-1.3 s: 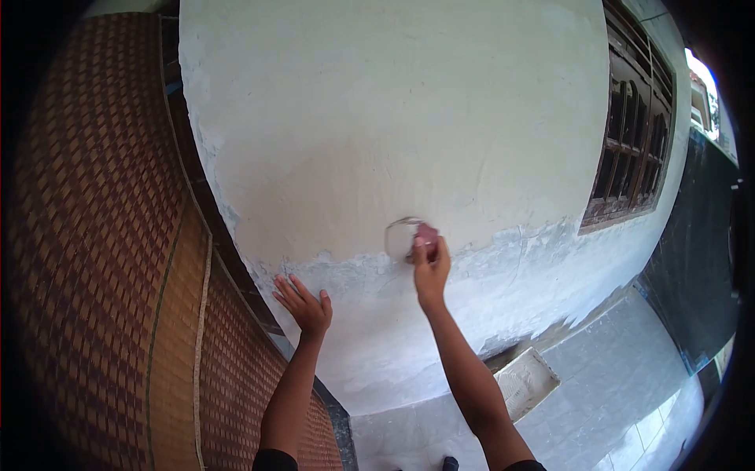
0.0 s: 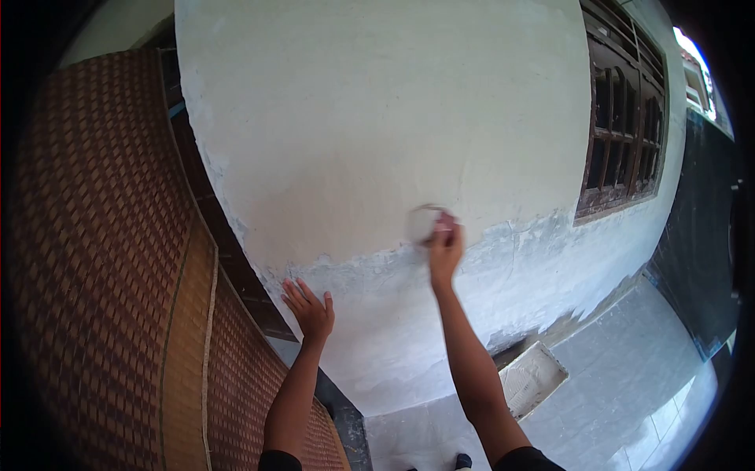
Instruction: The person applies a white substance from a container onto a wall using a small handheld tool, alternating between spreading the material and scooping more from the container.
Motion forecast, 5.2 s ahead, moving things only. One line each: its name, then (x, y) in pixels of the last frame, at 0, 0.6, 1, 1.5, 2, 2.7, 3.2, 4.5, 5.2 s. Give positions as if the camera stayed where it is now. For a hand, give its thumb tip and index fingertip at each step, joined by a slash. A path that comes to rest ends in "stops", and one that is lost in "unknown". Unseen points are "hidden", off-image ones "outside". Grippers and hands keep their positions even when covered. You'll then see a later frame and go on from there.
putty scraper with reddish handle: (433, 226) (408, 247) (430, 251) (396, 244) (436, 234) (416, 230) (463, 225) (479, 231) (442, 232)
right hand: (442, 225)/(442, 221) (421, 247)/(422, 244) (436, 251)/(438, 247) (402, 247)/(410, 240) (446, 234)/(448, 231) (434, 229)/(438, 226) (470, 224)/(470, 222) (489, 231)/(488, 229) (450, 230)/(453, 229)

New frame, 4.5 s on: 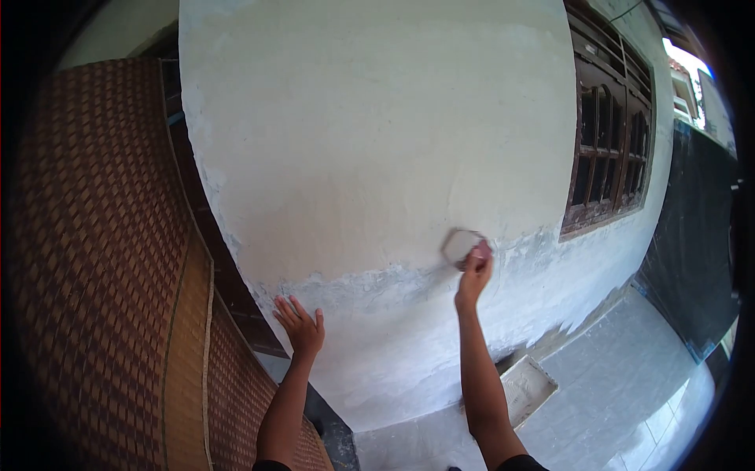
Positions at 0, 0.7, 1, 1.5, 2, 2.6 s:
putty scraper with reddish handle: (466, 250) (430, 251) (483, 266) (561, 346) (565, 387) (541, 382)
right hand: (476, 249)/(475, 247) (438, 249)/(441, 248) (492, 263)/(489, 265) (567, 343)/(564, 339) (570, 385)/(568, 383) (542, 381)/(543, 380)

